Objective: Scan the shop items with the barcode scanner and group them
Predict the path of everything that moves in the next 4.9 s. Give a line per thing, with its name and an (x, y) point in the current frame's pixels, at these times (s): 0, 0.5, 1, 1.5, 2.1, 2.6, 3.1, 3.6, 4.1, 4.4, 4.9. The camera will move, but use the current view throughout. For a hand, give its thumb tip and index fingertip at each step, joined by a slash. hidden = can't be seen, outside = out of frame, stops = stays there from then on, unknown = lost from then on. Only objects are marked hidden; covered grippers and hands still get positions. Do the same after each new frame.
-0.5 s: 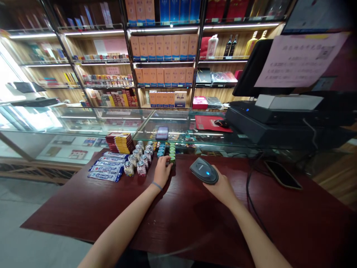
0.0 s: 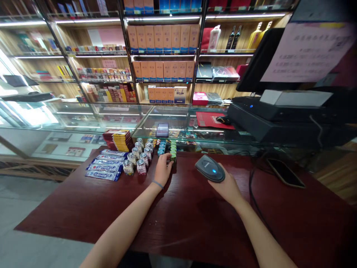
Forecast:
gray barcode scanner: (210, 169) (211, 167) (216, 163) (219, 163) (216, 162) (215, 167) (202, 183) (215, 168) (262, 158) (269, 159) (269, 160)
small green gum pack: (173, 159) (172, 159) (173, 162) (173, 162) (173, 162) (173, 159) (169, 158) (177, 163) (218, 157) (226, 150) (225, 150)
left hand: (172, 162)/(172, 156) (173, 163)/(171, 154) (172, 164)/(172, 159) (171, 174)/(172, 173) (174, 164)/(171, 154) (173, 160)/(169, 152) (167, 156)/(168, 148) (175, 161)/(174, 152) (219, 159)/(215, 154) (226, 153)/(225, 148) (225, 151)/(224, 149)
right hand: (209, 178)/(210, 169) (209, 176)/(210, 166) (213, 172)/(214, 163) (215, 171)/(216, 162) (212, 171)/(214, 161) (211, 175)/(213, 165) (207, 192)/(200, 178) (215, 177)/(217, 169) (256, 166)/(261, 161) (263, 166)/(268, 161) (262, 167)/(268, 162)

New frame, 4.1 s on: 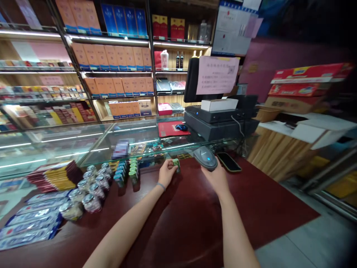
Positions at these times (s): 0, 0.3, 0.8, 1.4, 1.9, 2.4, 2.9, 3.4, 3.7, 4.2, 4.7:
gray barcode scanner: (205, 158) (210, 157) (210, 158) (205, 159) (182, 168) (170, 178) (169, 180) (161, 196) (163, 194) (188, 165) (210, 159)
small green gum pack: (176, 165) (184, 156) stops
small green gum pack: (134, 177) (134, 177) (134, 177) (134, 177) (134, 177) (134, 177) (134, 181) (132, 182) (132, 182) (158, 175) (184, 156)
left hand: (179, 166)/(175, 162) (186, 158)/(184, 154) (185, 156)/(184, 154) (181, 160)/(178, 154) (132, 181)/(129, 174) (137, 184)/(132, 170) (135, 182)/(134, 177) (128, 179)/(130, 169) (129, 179)/(131, 170) (157, 173)/(153, 168) (186, 159)/(182, 155)
right hand: (202, 166)/(205, 160) (207, 164)/(210, 159) (206, 166)/(210, 160) (201, 166)/(204, 161) (178, 178)/(180, 176) (169, 189)/(168, 180) (168, 190)/(168, 180) (167, 205)/(160, 192) (168, 202)/(163, 190) (188, 175)/(190, 168) (207, 167)/(211, 161)

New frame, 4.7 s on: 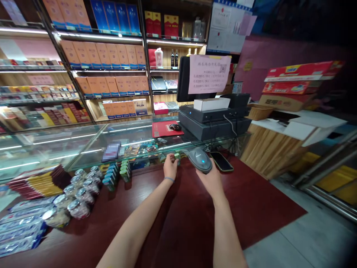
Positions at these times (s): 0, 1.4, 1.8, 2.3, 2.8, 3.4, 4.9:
gray barcode scanner: (200, 160) hidden (162, 179) (159, 184) (160, 184) (151, 198) (205, 158)
small green gum pack: (126, 175) (126, 175) (126, 175) (126, 175) (126, 180) (128, 181) (181, 159)
left hand: (178, 160)/(175, 156) (147, 169)/(142, 163) (121, 180)/(116, 174) (131, 182)/(124, 169) (130, 182)/(129, 174) (126, 179)/(127, 168) (183, 163)/(179, 156)

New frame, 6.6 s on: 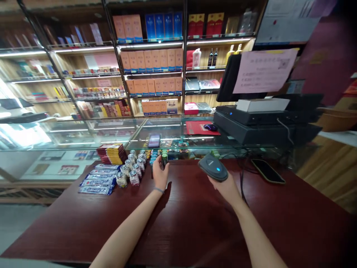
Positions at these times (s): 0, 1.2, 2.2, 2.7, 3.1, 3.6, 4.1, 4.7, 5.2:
gray barcode scanner: (213, 167) (202, 174) (207, 170) (210, 168) (235, 161) (247, 161) (247, 161) (229, 163) (202, 172)
small green gum pack: (165, 159) (169, 161) (170, 165) (176, 166) (206, 165) (214, 161) (214, 161) (216, 161) (218, 161)
left hand: (168, 164)/(161, 156) (168, 164)/(169, 160) (168, 162)/(169, 156) (175, 164)/(172, 159) (206, 165)/(202, 160) (218, 164)/(217, 160) (218, 165)/(215, 159) (181, 160)/(176, 154) (171, 160)/(164, 151)
right hand: (206, 176)/(207, 170) (199, 182)/(200, 174) unknown

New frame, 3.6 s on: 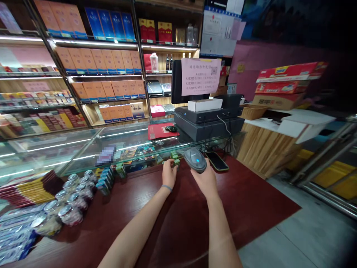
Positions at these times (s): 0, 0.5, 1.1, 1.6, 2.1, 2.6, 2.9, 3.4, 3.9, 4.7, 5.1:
gray barcode scanner: (195, 159) (195, 159) (180, 166) (156, 181) (157, 182) (156, 184) (148, 196) (153, 192) (179, 164) (196, 159) (196, 159)
small green gum pack: (121, 171) (121, 171) (121, 171) (121, 171) (122, 174) (123, 177) (125, 179) (125, 179) (148, 174) (177, 165) (177, 165)
left hand: (177, 166)/(175, 162) (177, 166)/(174, 161) (137, 172)/(130, 167) (127, 175)/(118, 165) (125, 178)/(123, 170) unknown
right hand: (192, 168)/(197, 164) (192, 168)/(197, 164) (176, 174)/(181, 168) (155, 191)/(157, 181) (155, 193)/(157, 181) (156, 194)/(157, 179) (156, 203)/(150, 187) (158, 199)/(155, 188) (178, 173)/(182, 166) (192, 167)/(197, 162) (191, 167)/(198, 161)

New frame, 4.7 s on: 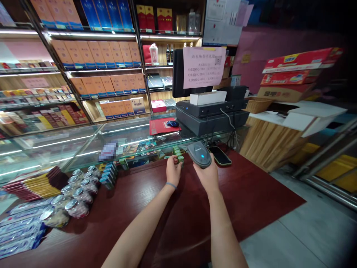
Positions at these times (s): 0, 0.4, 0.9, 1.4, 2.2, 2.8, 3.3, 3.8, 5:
gray barcode scanner: (199, 153) (199, 154) (198, 154) (181, 161) (167, 173) (164, 175) (156, 190) (165, 173) hidden
small green gum pack: hidden hidden hidden hidden (125, 163) (132, 171) (131, 172) (133, 171) (181, 163)
left hand: (181, 163)/(178, 158) (181, 164)/(180, 158) (180, 164)/(179, 156) (135, 165)/(129, 161) (130, 165)/(124, 160) (130, 169)/(130, 162) (129, 170)/(128, 162) (131, 170)/(130, 166) (183, 167)/(179, 161)
right hand: (195, 162)/(200, 157) (194, 162)/(201, 156) (193, 162)/(199, 158) (176, 171)/(181, 164) (164, 183)/(166, 173) (161, 184)/(163, 173) (162, 198)/(158, 189) (167, 183)/(168, 174) unknown

